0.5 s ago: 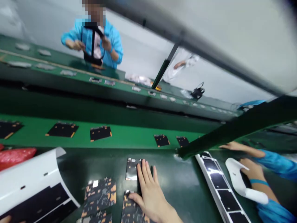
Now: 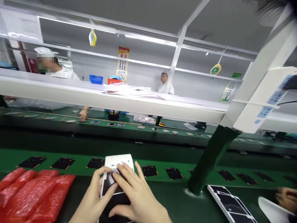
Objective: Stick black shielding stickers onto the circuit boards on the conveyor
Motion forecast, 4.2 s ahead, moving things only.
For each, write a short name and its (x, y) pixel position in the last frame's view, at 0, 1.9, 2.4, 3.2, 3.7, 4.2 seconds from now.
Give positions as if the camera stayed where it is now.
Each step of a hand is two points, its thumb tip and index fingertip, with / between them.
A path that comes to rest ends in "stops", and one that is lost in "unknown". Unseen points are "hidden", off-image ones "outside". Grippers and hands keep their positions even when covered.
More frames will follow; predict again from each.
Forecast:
white sticker backing sheet: (118, 183) (122, 179) (113, 157) (115, 160) (124, 150) (124, 152)
black shielding sticker: (114, 185) (138, 189) (156, 162) (139, 171) (142, 190) (141, 175)
black shielding sticker: (116, 209) hidden (128, 179) hidden hidden hidden
right hand: (112, 211)/(114, 175) (145, 173)/(138, 178) (164, 166)/(159, 161) (142, 177)/(140, 180) (149, 184)/(143, 185) (155, 178)/(150, 173)

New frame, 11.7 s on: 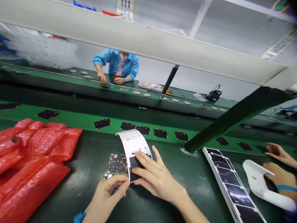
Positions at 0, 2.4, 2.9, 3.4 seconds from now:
black shielding sticker: (136, 168) hidden (153, 174) (144, 193)

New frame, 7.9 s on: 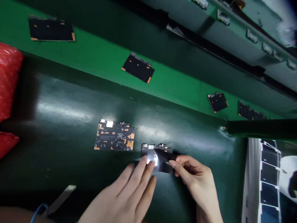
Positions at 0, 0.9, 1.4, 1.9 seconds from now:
red bubble-wrap packet: hidden outside outside (33, 149)
left hand: (151, 219)/(152, 177) (136, 171)/(126, 136) unknown
right hand: (170, 162)/(172, 167) (280, 156)/(275, 146) unknown

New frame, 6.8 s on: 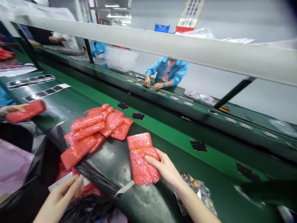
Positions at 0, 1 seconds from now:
red bubble-wrap packet: (143, 159) (166, 186)
right hand: (143, 155)/(141, 154) (179, 155)/(177, 156)

